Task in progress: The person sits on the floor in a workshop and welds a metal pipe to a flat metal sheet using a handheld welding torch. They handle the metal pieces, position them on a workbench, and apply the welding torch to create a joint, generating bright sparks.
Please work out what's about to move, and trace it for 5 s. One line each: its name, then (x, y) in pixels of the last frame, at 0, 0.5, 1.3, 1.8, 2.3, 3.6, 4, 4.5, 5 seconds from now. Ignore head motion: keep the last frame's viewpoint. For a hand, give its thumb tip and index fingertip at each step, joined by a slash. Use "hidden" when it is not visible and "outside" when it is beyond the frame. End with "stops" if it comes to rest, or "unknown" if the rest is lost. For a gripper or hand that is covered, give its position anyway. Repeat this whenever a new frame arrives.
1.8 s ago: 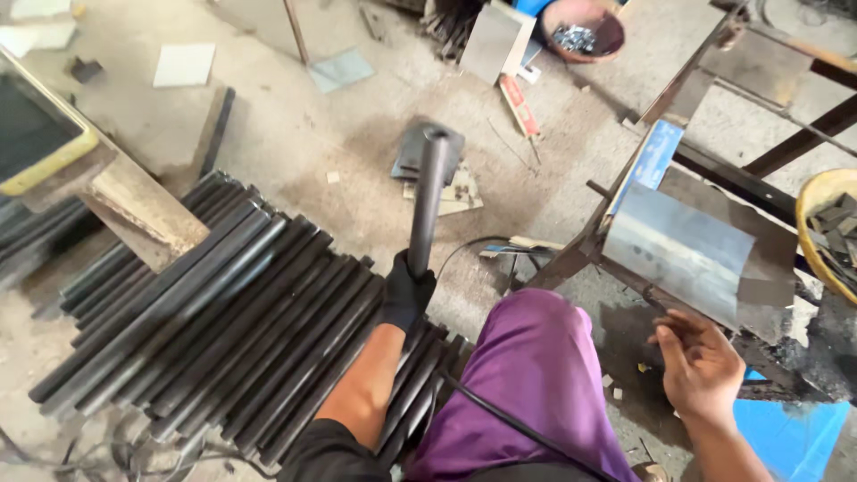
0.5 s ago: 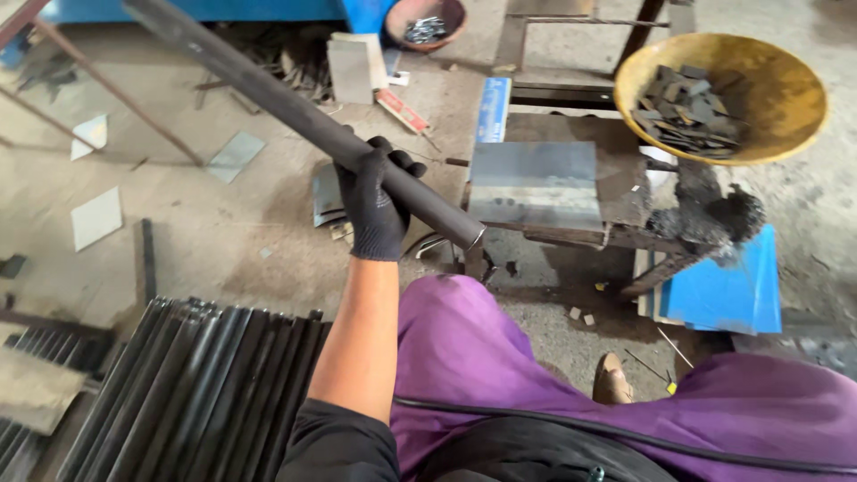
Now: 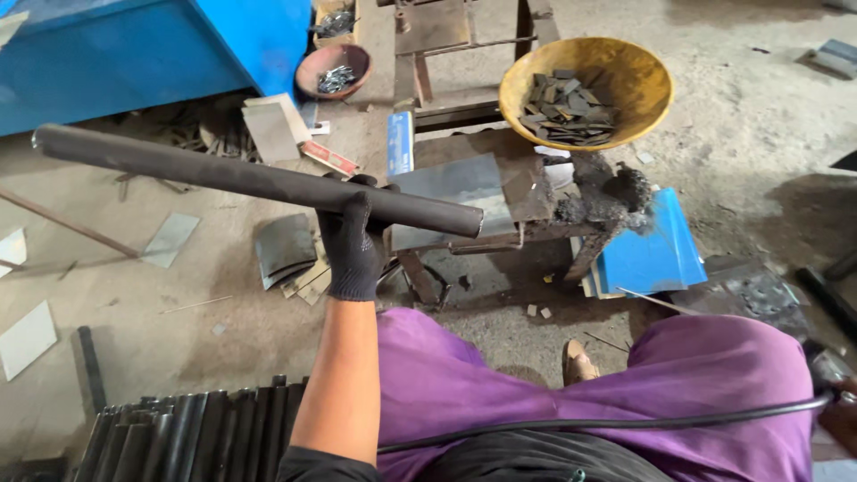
dark steel pipe: (268, 182) (311, 175) (367, 170) (375, 175) (381, 174) (370, 163) (381, 161) (393, 156) (395, 157)
welding electrode holder with rod: hidden hidden (567, 213) (578, 205) (568, 209) (724, 188) (685, 190) (686, 191) (691, 196)
left hand: (364, 199)/(337, 175) (414, 188)/(389, 164) (459, 185)/(439, 160) (472, 190)/(450, 163) (459, 186)/(443, 164) (445, 178)/(423, 160) (450, 177)/(429, 161) stops

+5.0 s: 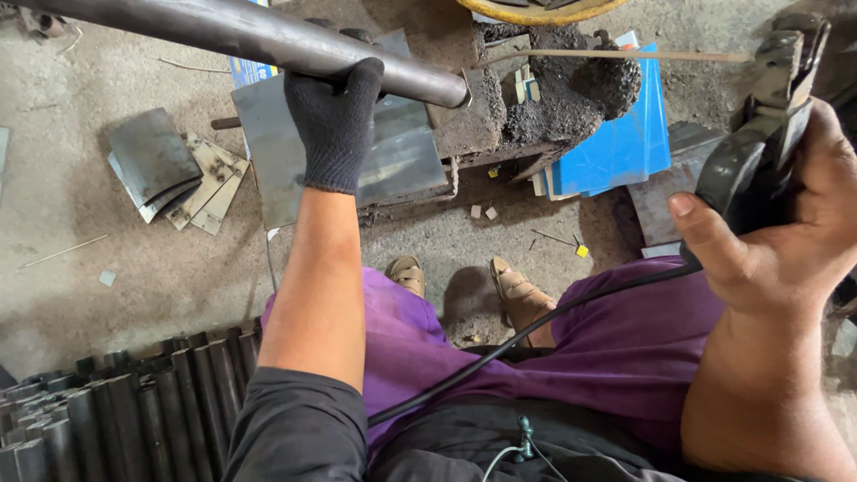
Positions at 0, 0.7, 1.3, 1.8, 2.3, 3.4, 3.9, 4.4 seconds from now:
dark steel pipe: (261, 35) (263, 39) (262, 44) (263, 45) (264, 46) (262, 50) stops
welding electrode holder with rod: (761, 147) (765, 153) (751, 155) (759, 151) (755, 155) (716, 161) (716, 167) (713, 171)
right hand: (674, 206)/(745, 138) (676, 211)/(750, 142) (665, 218)/(746, 136) (668, 216)/(748, 136) (667, 217)/(747, 142) (636, 216)/(719, 132) (642, 224)/(732, 136) (630, 220)/(717, 134)

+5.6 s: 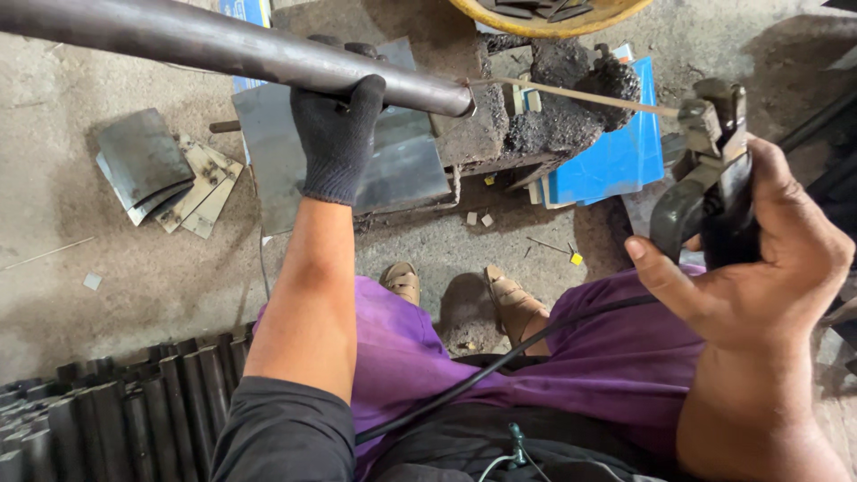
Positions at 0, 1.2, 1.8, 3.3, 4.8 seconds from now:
welding electrode holder with rod: (712, 185) (818, 150) (711, 183) (710, 174) (712, 175)
right hand: (637, 229)/(731, 138) (712, 194)/(794, 145) (632, 227)/(704, 143) (635, 232)/(708, 141) (636, 230)/(699, 147)

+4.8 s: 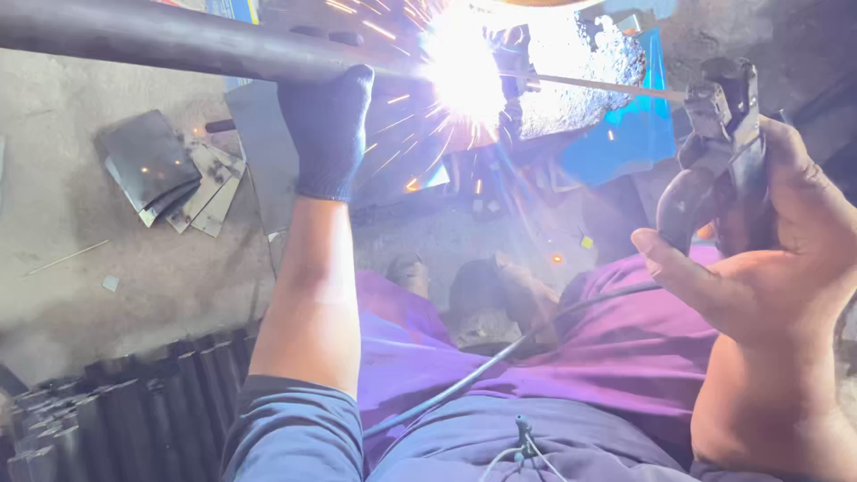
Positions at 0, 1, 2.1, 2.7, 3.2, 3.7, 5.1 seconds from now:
dark steel pipe: (252, 51) (247, 15) outside outside outside outside outside
curved grey metal sheet: (372, 141) (372, 141) (372, 141) (372, 141) (372, 141) (372, 141) outside
welding electrode holder with rod: (720, 167) (792, 193) (540, 302) (559, 296) (548, 293) (567, 302) (630, 267)
left hand: (365, 75)/(327, 36) (385, 58)/(360, 26) (381, 21)/outside (383, 22)/outside (378, 22)/outside (364, 9)/outside (382, 45)/(341, 23)
right hand: (642, 225)/(707, 138) (681, 254)/(789, 180) (510, 310)/(527, 268) (523, 303)/(548, 258) (520, 300)/(544, 256) (547, 312)/(568, 288) (577, 288)/(644, 227)

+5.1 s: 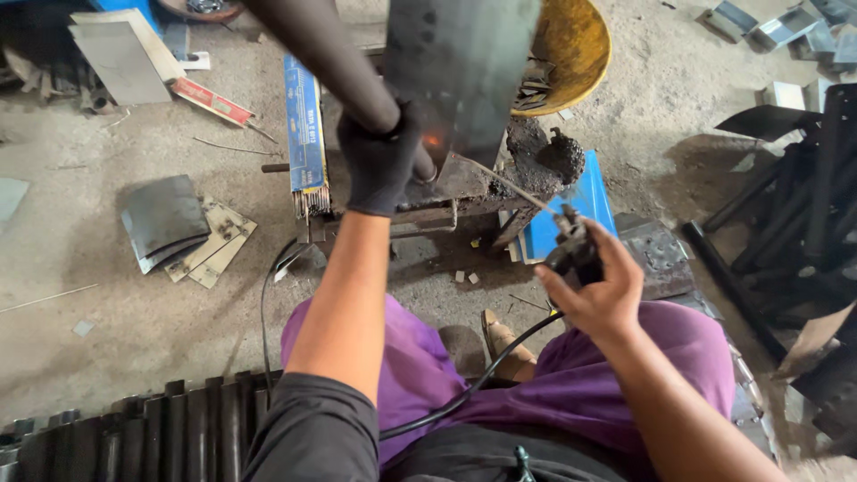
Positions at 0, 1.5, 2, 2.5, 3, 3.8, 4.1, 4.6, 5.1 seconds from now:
dark steel pipe: (341, 70) (255, 129) (252, 120) (252, 113) (268, 120) (317, 159) (400, 156) (486, 267) (448, 293)
curved grey metal sheet: (458, 60) (409, 74) (410, 78) (413, 75) (427, 90) (512, 121) (562, 234) (466, 302) (428, 269)
welding electrode holder with rod: (576, 250) (546, 252) (541, 252) (543, 253) (662, 234) hidden hidden hidden hidden
left hand: (418, 104)/(394, 92) (349, 126)/(333, 123) (348, 122)/(333, 120) (352, 115)/(338, 111) (359, 130)/(341, 125) (386, 151)/(358, 149) (458, 184)/(440, 172) (478, 250)/(483, 257) (454, 294)/(455, 300)
right hand: (542, 270)/(581, 222) (518, 268)/(542, 220) (514, 270)/(538, 222) (514, 272)/(538, 223) (669, 229)/(665, 207) (739, 326)/(746, 348) (714, 221)/(709, 220) (579, 232)/(582, 224) (554, 230)/(554, 218)

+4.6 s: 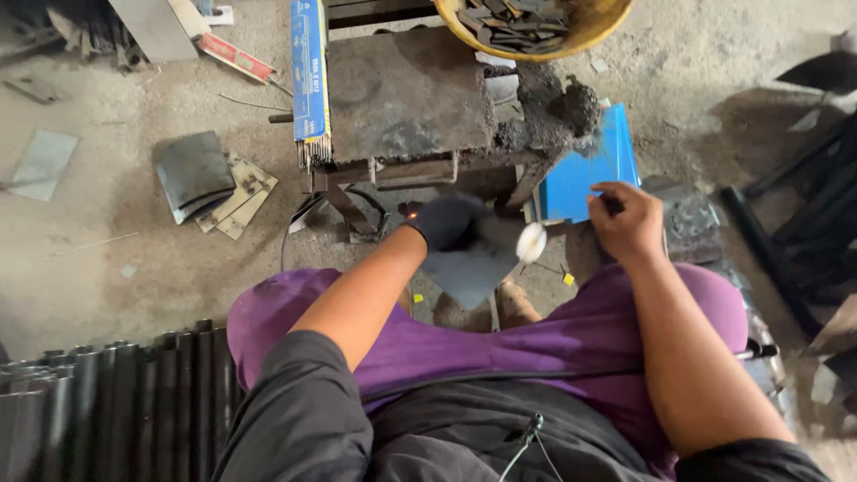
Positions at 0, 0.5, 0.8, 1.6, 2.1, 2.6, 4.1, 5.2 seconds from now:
dark steel pipe: (489, 233) (458, 257) (457, 261) (461, 260) (462, 259) (467, 254) (476, 262) (460, 256)
curved grey metal sheet: (469, 268) (439, 227) (440, 230) (453, 250) (453, 242) (453, 239) (465, 247) (452, 245)
left hand: (480, 216)/(486, 223) (464, 257)/(465, 262) (462, 261)/(466, 263) (492, 304)/(473, 300) (483, 302)/(473, 302) (488, 264)/(483, 272) (481, 340)/(521, 293) (427, 266)/(408, 220)
right hand: (591, 198)/(595, 189) (565, 194)/(567, 181) (554, 192)/(555, 180) (542, 220)/(543, 209) (560, 213)/(560, 201) (566, 217)/(567, 205) (572, 229)/(572, 216) (572, 210)/(576, 199)

